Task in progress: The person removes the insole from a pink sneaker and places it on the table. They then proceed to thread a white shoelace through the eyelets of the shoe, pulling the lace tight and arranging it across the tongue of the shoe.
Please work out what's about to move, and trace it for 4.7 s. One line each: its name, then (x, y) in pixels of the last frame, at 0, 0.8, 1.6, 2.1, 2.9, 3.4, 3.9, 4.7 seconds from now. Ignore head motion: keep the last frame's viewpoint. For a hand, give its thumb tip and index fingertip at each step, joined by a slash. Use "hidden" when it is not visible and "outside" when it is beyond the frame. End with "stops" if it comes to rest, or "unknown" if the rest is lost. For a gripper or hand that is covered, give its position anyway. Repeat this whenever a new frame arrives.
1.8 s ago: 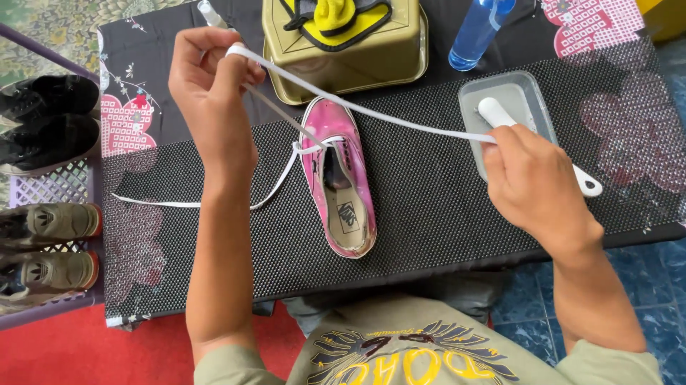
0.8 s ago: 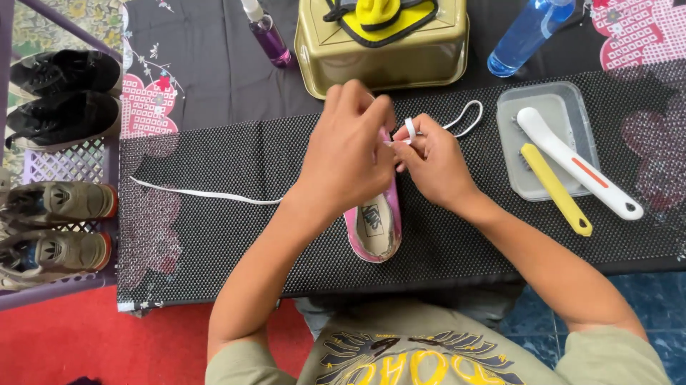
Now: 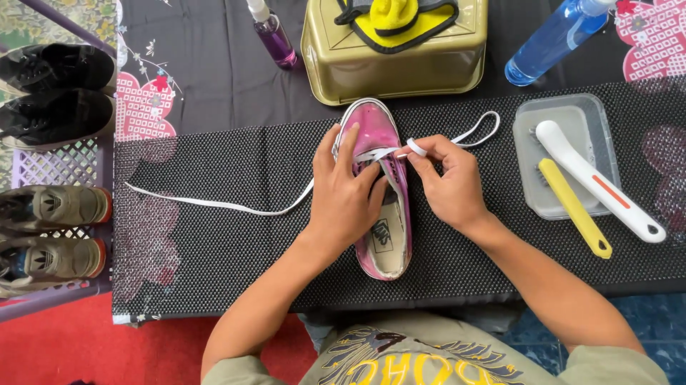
white shoelace: (384, 153) (378, 151) (377, 151) (376, 150) (383, 147) (393, 148) (400, 150) (395, 157)
pink sneaker: (384, 192) (383, 194) (386, 194) (385, 192) (389, 194) (394, 199) (403, 204) (398, 202)
left hand: (381, 177)/(375, 169) (388, 172)/(378, 161) (390, 174)/(379, 162) (385, 172)/(378, 159) (384, 165)/(376, 164) (392, 170)/(385, 174) (395, 180)/(387, 176) (383, 186)/(377, 182)
right hand: (410, 152)/(401, 148) (403, 151)/(404, 127) (389, 146)/(399, 142) (389, 150)/(391, 155) (394, 153)/(395, 158) (400, 152)/(402, 155) (406, 153)/(408, 157) (417, 149)/(412, 157)

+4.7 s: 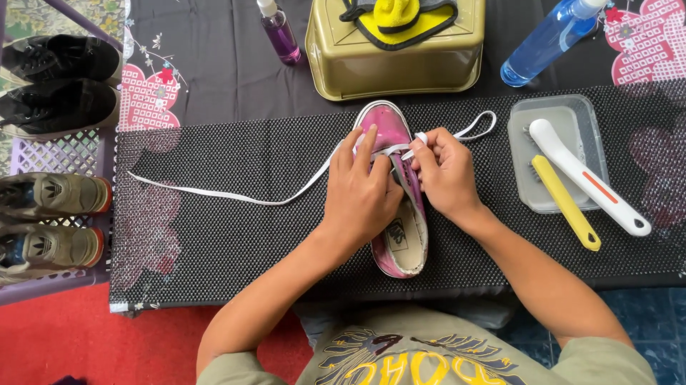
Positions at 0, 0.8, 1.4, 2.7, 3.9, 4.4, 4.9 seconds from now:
white shoelace: (397, 150) (398, 148) (397, 148) (390, 150) (381, 158) stops
left hand: (384, 177)/(379, 173) (382, 177)/(381, 171) (383, 177)/(378, 172) (373, 184)/(375, 178) (293, 245)/(295, 243) (250, 250)/(262, 252) (249, 267)/(252, 269)
right hand: (417, 142)/(413, 150) (423, 141)/(415, 149) (424, 141)/(415, 150) (428, 144)/(420, 153) (442, 134)/(422, 143) stops

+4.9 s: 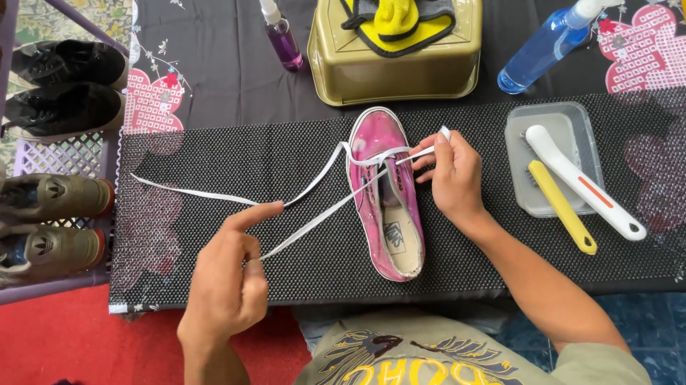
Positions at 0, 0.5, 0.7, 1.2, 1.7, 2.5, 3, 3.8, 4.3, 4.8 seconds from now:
left hand: (248, 265)/(251, 266) (198, 250)/(208, 250) (248, 221)/(241, 205) (373, 179)/(358, 179) (355, 196)/(353, 209) (299, 217)/(299, 232) (271, 219)/(273, 233) (374, 183)/(363, 179) (365, 185)/(365, 181) (369, 163)/(368, 193)
right hand: (440, 136)/(422, 149) (441, 137)/(423, 150) (442, 139)/(422, 151) (442, 140)/(423, 152) (442, 140)/(423, 151) (434, 151)/(419, 157) (419, 155)/(415, 161) (412, 155)/(418, 162) (409, 158)/(416, 171) (407, 161)/(407, 164)

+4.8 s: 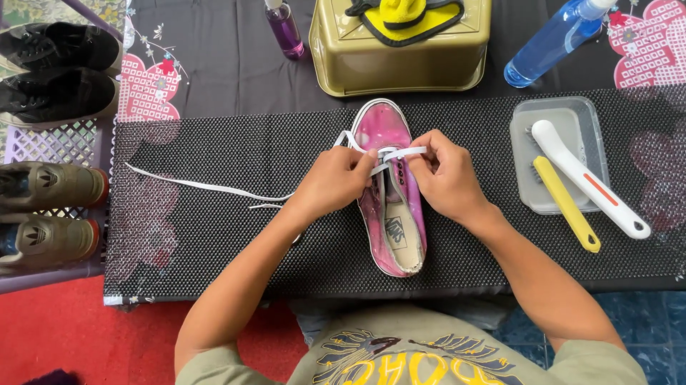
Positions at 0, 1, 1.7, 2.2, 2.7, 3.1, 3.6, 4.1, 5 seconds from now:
left hand: (372, 155)/(370, 186) (355, 168)/(351, 177) (374, 167)/(366, 176) (369, 172)/(363, 182) (361, 180)/(356, 194) (344, 185)/(342, 200) (327, 193)/(322, 211) (314, 198)/(308, 222) (307, 205)/(302, 228)
right hand: (411, 154)/(411, 157) (419, 152)/(419, 153) (408, 157)/(414, 161) (403, 157)/(406, 162) (410, 151)/(411, 159) (410, 151)/(407, 153) (399, 156)/(396, 155) (397, 158)/(397, 156) (382, 192)/(410, 185)

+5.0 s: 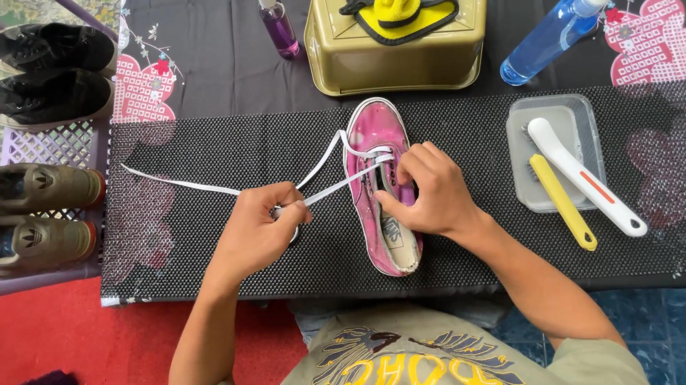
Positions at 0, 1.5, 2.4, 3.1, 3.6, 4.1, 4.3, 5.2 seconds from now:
white shoelace: (377, 158) (384, 156) (384, 156) (384, 156) (384, 156) (378, 153) (373, 155) (328, 165)
left hand: (302, 205)/(297, 229) (393, 187)/(367, 169) (371, 197)/(373, 168) (373, 193)/(372, 166) (368, 179)/(366, 169) (353, 156)/(354, 152) (361, 156)/(354, 166) (230, 186)/(254, 200)
right hand: (378, 191)/(406, 184) (402, 180)/(424, 193) (405, 173)/(405, 162) (405, 171)/(410, 166) (406, 172)/(415, 177) (406, 171)/(415, 175) (406, 173)/(414, 176) (390, 184)/(400, 159)

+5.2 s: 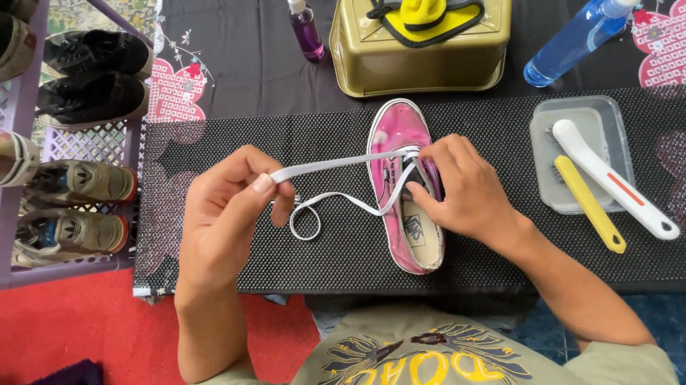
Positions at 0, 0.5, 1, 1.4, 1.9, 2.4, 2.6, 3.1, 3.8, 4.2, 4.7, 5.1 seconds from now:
white shoelace: (359, 160) (407, 162) (420, 110) (415, 108) (394, 84) (396, 88) (397, 90) (415, 123) (420, 122) (411, 145) (404, 150) (385, 139)
left hand: (269, 179)/(289, 194) (399, 171)/(406, 185) (347, 158)/(347, 177) (324, 157)/(328, 175) (268, 132)/(275, 149) (275, 143)/(277, 163) (281, 145)/(283, 164) (382, 124)/(394, 128) (402, 148)/(405, 154) (384, 143)/(382, 156) (383, 144)/(358, 159) (379, 152)/(373, 168)
right hand: (412, 183)/(423, 159) (398, 194)/(394, 145) (462, 86)/(486, 81) (466, 86)/(488, 72) (464, 80)/(465, 74) (469, 43)/(489, 71) (485, 37)/(501, 63) (470, 116)/(472, 74) (454, 86)/(430, 88) (429, 92)/(416, 86) (423, 105)/(437, 102) (403, 175)/(407, 164)

